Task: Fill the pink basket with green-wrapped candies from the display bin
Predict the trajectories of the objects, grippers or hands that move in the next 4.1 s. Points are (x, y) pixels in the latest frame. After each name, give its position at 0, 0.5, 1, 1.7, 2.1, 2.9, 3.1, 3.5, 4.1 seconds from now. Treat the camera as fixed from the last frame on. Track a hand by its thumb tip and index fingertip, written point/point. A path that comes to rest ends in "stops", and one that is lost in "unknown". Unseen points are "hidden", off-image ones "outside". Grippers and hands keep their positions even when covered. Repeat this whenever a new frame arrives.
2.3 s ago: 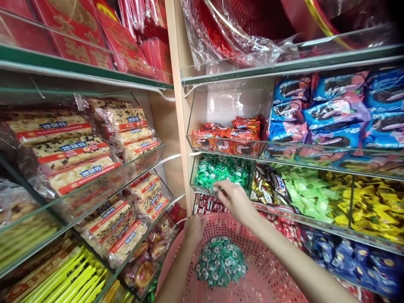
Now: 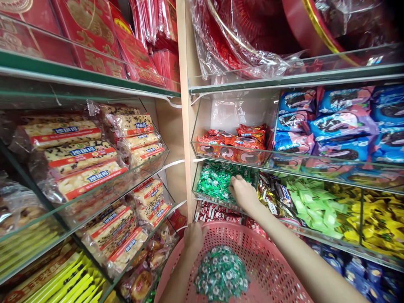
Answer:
pink perforated plastic basket: (234, 270) (235, 279) (235, 280) (231, 275) (231, 273) (234, 281) stops
green-wrapped candy: hidden (213, 233) (221, 247) hidden hidden hidden hidden hidden hidden
green-wrapped candy: hidden hidden hidden hidden (209, 191) (213, 225) (218, 238) (225, 246) hidden
right hand: (232, 186)/(232, 185) (217, 227)/(214, 226) (227, 249)/(225, 250) (216, 201)/(217, 206) (208, 193)/(213, 192) (218, 224)/(218, 223) (218, 236)/(222, 238) (226, 243)/(226, 245) (225, 241)/(225, 242)

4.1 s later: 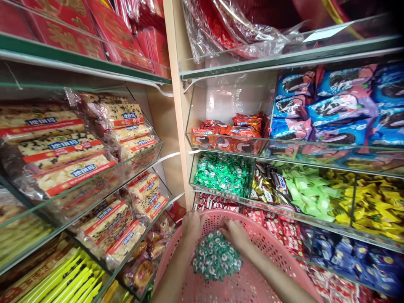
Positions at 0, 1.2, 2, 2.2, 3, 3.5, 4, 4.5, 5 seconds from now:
pink perforated plastic basket: (231, 263) (231, 254) (233, 262) (233, 264) (232, 260) (230, 256) (230, 256) (231, 257) (232, 261)
green-wrapped candy: hidden hidden hidden hidden hidden hidden (223, 180) (212, 190) (220, 229)
right hand: (223, 229)/(222, 230) (232, 177)/(231, 180) (218, 235)/(215, 237) (216, 238)/(213, 242) (215, 220)/(210, 224) (226, 181)/(225, 182) (228, 180)/(227, 182) (219, 187)/(218, 193) (222, 228)/(224, 229)

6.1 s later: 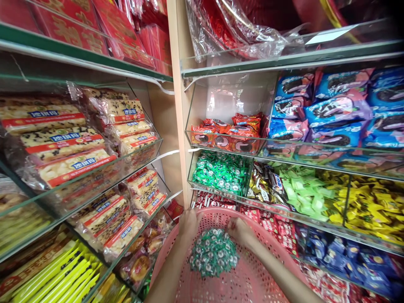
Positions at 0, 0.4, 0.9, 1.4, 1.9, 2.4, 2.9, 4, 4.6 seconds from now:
green-wrapped candy: hidden hidden hidden hidden hidden (224, 183) (208, 229) hidden hidden
right hand: (232, 232)/(229, 232) (233, 232)/(230, 231) (232, 232)/(228, 231) (226, 223)/(226, 224) (232, 183)/(230, 184) (230, 183)/(229, 185) (210, 226)/(209, 227) (214, 222)/(211, 223) (222, 180)/(225, 176)

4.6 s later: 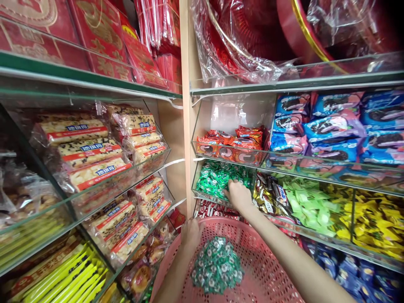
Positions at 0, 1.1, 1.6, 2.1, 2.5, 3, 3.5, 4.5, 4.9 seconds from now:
pink perforated plastic basket: (230, 268) (231, 276) (230, 276) (231, 272) (230, 268) (230, 269) (231, 270) (233, 277) (233, 278)
green-wrapped candy: (226, 189) (216, 234) (226, 246) hidden hidden hidden hidden hidden hidden
green-wrapped candy: hidden hidden hidden hidden hidden hidden hidden (218, 245) (223, 252)
right hand: (226, 190)/(229, 186) (217, 235)/(217, 235) (223, 238)/(226, 241) (225, 233)/(225, 236) (225, 196)/(228, 200) (231, 191)/(231, 191) (231, 190)/(231, 188) (219, 255)/(221, 248) (225, 264)/(224, 257)

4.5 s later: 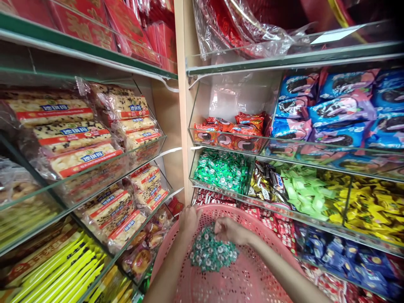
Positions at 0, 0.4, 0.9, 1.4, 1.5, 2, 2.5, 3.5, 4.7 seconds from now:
pink perforated plastic basket: (228, 258) (227, 258) (226, 258) (226, 255) (226, 254) (224, 250) (226, 256) (225, 259) (224, 247)
green-wrapped candy: hidden hidden hidden hidden hidden hidden (221, 181) (209, 243) hidden
right hand: (215, 239)/(217, 233) (220, 247)/(219, 240) (224, 241)/(220, 237) (215, 206)/(216, 210) (215, 191)/(217, 194) (219, 179)/(224, 178) (223, 179)/(226, 179) (212, 252)/(212, 250) (229, 184)/(224, 183)

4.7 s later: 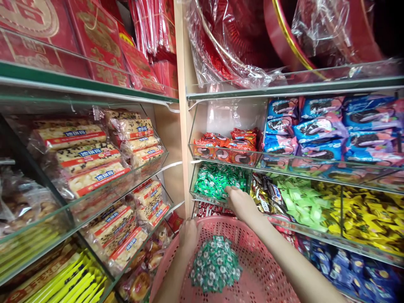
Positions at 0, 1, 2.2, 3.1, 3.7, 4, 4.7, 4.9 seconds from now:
pink perforated plastic basket: (229, 267) (231, 274) (231, 277) (228, 266) (228, 265) (228, 266) (229, 270) (229, 271)
green-wrapped candy: hidden (216, 202) (214, 255) hidden hidden hidden hidden hidden
green-wrapped candy: hidden hidden hidden (210, 193) (209, 194) (208, 193) (203, 229) (215, 237)
right hand: (230, 197)/(225, 196) (217, 206)/(215, 207) (219, 266)/(218, 262) (216, 196)/(209, 194) (209, 193)/(213, 200) (208, 193)/(215, 200) (206, 223)/(210, 233) (216, 234)/(222, 241)

